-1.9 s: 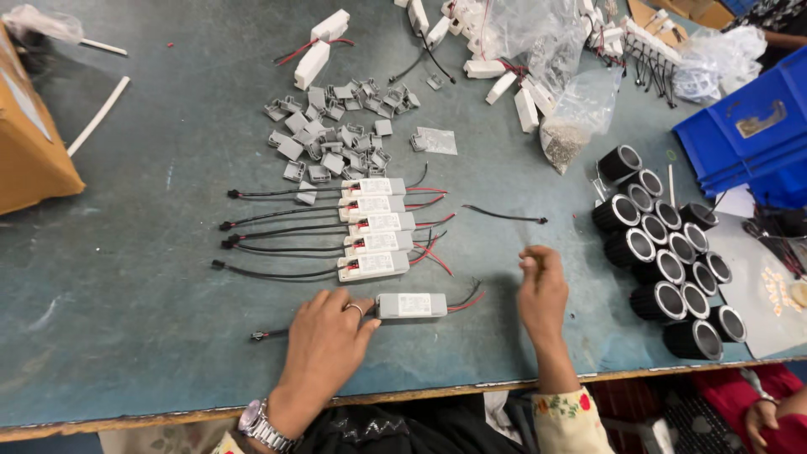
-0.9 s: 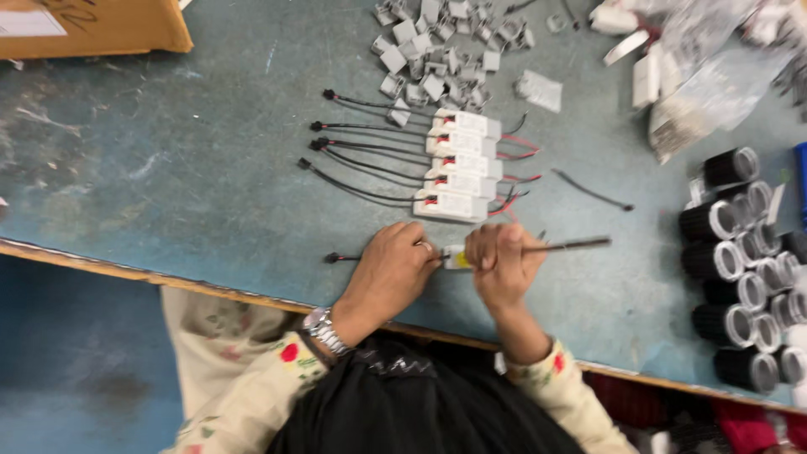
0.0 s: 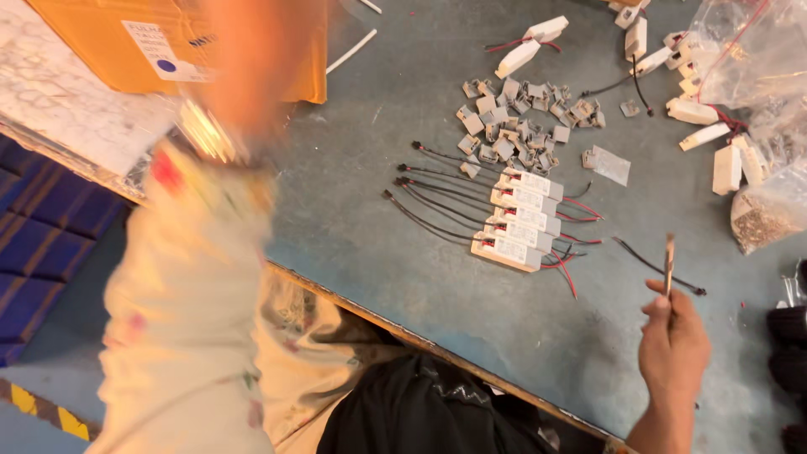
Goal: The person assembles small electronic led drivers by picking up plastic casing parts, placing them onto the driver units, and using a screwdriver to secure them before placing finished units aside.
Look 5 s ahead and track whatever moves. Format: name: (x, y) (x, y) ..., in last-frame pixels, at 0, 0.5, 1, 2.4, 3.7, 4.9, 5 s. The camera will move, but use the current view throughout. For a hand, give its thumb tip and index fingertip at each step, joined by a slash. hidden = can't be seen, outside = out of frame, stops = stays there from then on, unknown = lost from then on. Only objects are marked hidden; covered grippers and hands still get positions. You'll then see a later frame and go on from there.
yellow-handled screwdriver: (668, 288) (643, 306) hidden (656, 322) stops
white LED driver with wires: (507, 252) (507, 252) (499, 253) (505, 257) (503, 260) (504, 285) (503, 284)
right hand: (664, 300)/(652, 291) (640, 297)/(652, 276) (508, 128)/(532, 87) (574, 290)/(577, 267) (512, 339)/(515, 314) (522, 339)/(495, 323) (522, 343)/(495, 322)

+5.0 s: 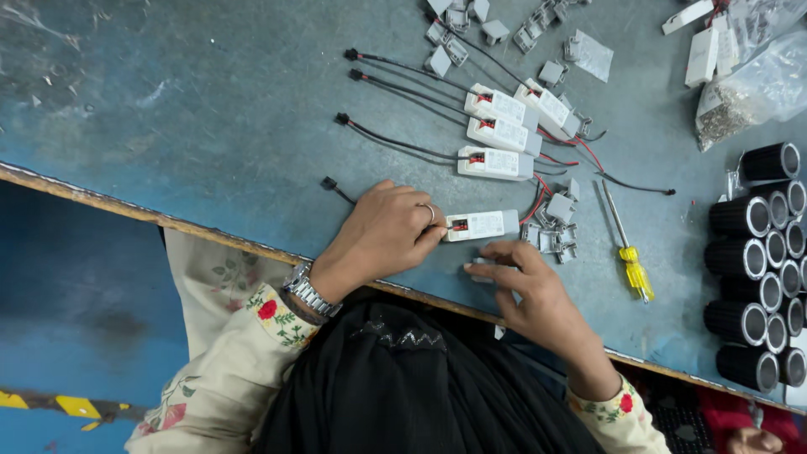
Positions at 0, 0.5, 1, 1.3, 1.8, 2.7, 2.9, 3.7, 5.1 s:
yellow-handled screwdriver: (625, 246) (625, 246) (625, 246) (625, 246) (625, 246) (625, 246) (625, 246) (560, 236) (661, 264)
grey plastic end cap: (482, 269) (468, 234) (459, 230) (458, 228) hidden hidden (448, 235) (463, 231) hidden
left hand: (442, 232)/(435, 231) (439, 231)/(434, 230) (427, 228)/(423, 231) (430, 230)/(426, 232) (453, 235)/(440, 224) (442, 234)/(431, 225) (445, 247)/(430, 220) (451, 238)/(447, 232) outside
right hand: (498, 290)/(471, 270) (471, 255)/(467, 217) (463, 248)/(452, 213) (462, 248)/(452, 210) (458, 245)/(455, 223) (450, 246)/(448, 221) (545, 252)/(565, 220) (567, 220)/(533, 240) (652, 278)/(658, 270)

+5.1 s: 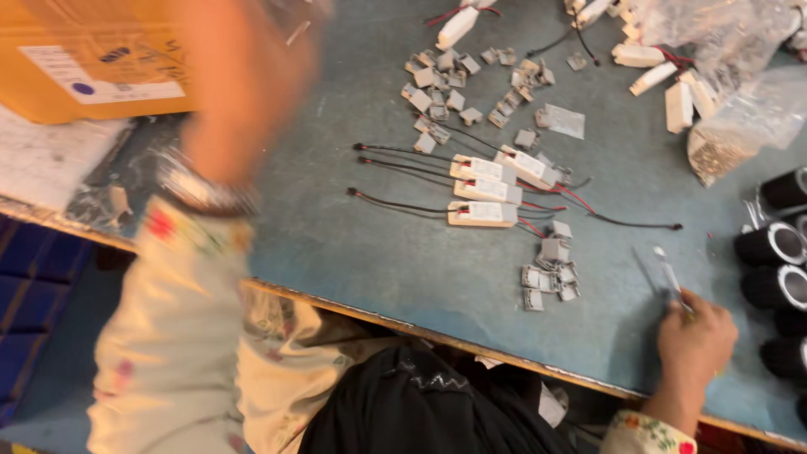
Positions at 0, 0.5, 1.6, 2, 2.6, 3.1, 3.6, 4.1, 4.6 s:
yellow-handled screwdriver: (677, 290) (655, 306) (655, 306) (655, 306) (655, 306) (655, 306) (675, 327) (680, 320) (653, 236)
white LED driver with wires: (482, 214) (487, 211) (481, 236) (480, 244) (479, 250) (480, 249) (507, 241) (496, 243) (496, 251)
grey plastic end cap: hidden hidden (467, 235) (465, 241) (461, 245) (458, 248) (484, 238) (474, 244) (474, 250)
left hand: (374, 72)/(368, 62) (457, 222)/(458, 203) (447, 236)/(449, 234) (457, 250)/(451, 231) (464, 256)/(448, 245) (458, 247)/(451, 238) (473, 250)/(469, 234) (457, 251)/(459, 245) (456, 254)/(456, 248)
right hand: (674, 306)/(678, 297) (547, 258)/(540, 230) (465, 249)/(463, 220) (467, 253)/(460, 229) (462, 268)/(458, 238) (516, 263)/(525, 229) (712, 292)/(707, 294) (670, 322)/(672, 324) (718, 256)/(628, 258)

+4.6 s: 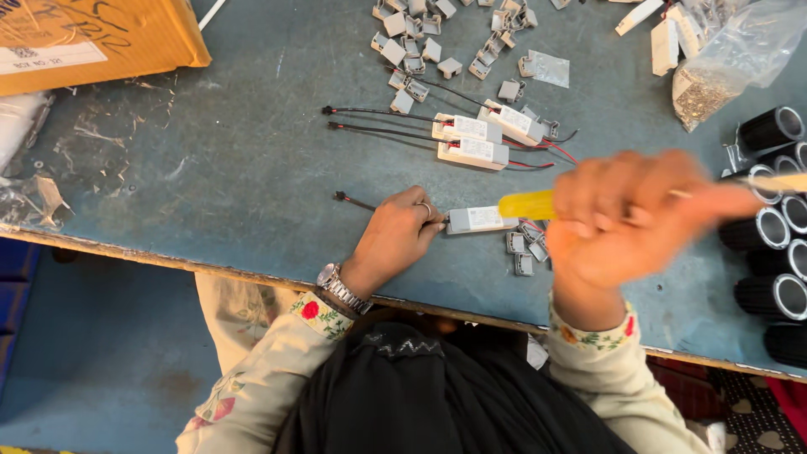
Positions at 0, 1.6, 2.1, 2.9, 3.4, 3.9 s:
yellow-handled screwdriver: (656, 195) (649, 229) (660, 249) stops
white LED driver with wires: (473, 153) (473, 153) (463, 163) (471, 202) (471, 209) (466, 211)
white LED driver with wires: (467, 130) (467, 130) (461, 140) (471, 171) stops
left hand: (439, 227)/(438, 220) outside (445, 177)/(449, 142) (431, 224)/(434, 197) (428, 224)/(430, 215) (430, 224)/(429, 217)
right hand: (728, 212)/(626, 220) (641, 242)/(649, 227) (518, 256)/(523, 230) (494, 260)/(481, 237) (498, 264)/(471, 257) (465, 274)/(455, 243)

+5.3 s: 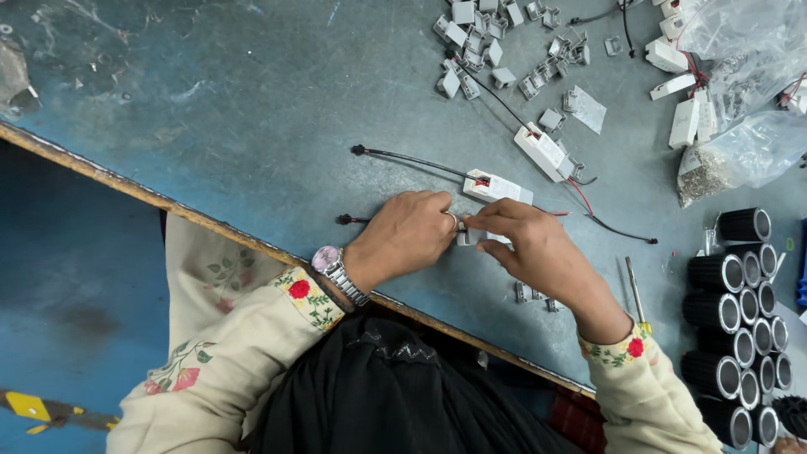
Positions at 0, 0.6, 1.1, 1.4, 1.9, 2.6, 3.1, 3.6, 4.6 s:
yellow-handled screwdriver: (639, 313) (639, 313) (639, 313) (639, 313) (639, 313) (639, 313) (639, 313) (690, 299) (658, 259)
white LED driver with wires: (493, 236) (493, 237) (490, 235) (487, 233) (506, 246) (515, 242) (525, 236) (528, 233) (518, 230)
grey plastic end cap: (469, 236) (470, 235) (467, 236) (471, 234) (477, 230) (485, 225) (488, 224) stops
left hand: (453, 230)/(439, 233) (462, 238)/(445, 236) (462, 240)/(442, 234) (463, 242)/(442, 239) (467, 241)/(455, 229) (469, 223)/(463, 221) stops
right hand: (478, 251)/(463, 219) (476, 250)/(465, 222) (473, 250)/(463, 226) (473, 249)/(468, 229) (492, 267)/(505, 228) (595, 305)/(604, 294) (684, 309)/(703, 297) (767, 310)/(714, 300) (593, 244)/(588, 251)

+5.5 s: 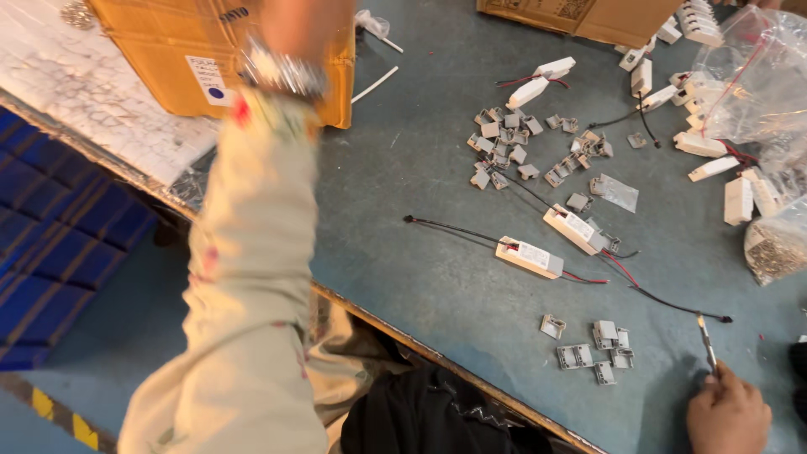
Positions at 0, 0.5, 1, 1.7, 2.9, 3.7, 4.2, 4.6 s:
yellow-handled screwdriver: (714, 363) (723, 404) (725, 382) stops
white LED driver with wires: (528, 257) (528, 257) (559, 279) (566, 289) (569, 285) (566, 288) (571, 286) (571, 291)
grey plastic end cap: hidden hidden (635, 350) (586, 295) (550, 282) (552, 284) hidden hidden
right hand: (707, 371)/(711, 362) (707, 390)/(716, 374) (630, 363)/(628, 330) (572, 305)/(571, 277) (549, 296)/(544, 271) (547, 302)/(552, 284) (551, 290)/(552, 272) (539, 290)/(541, 279)

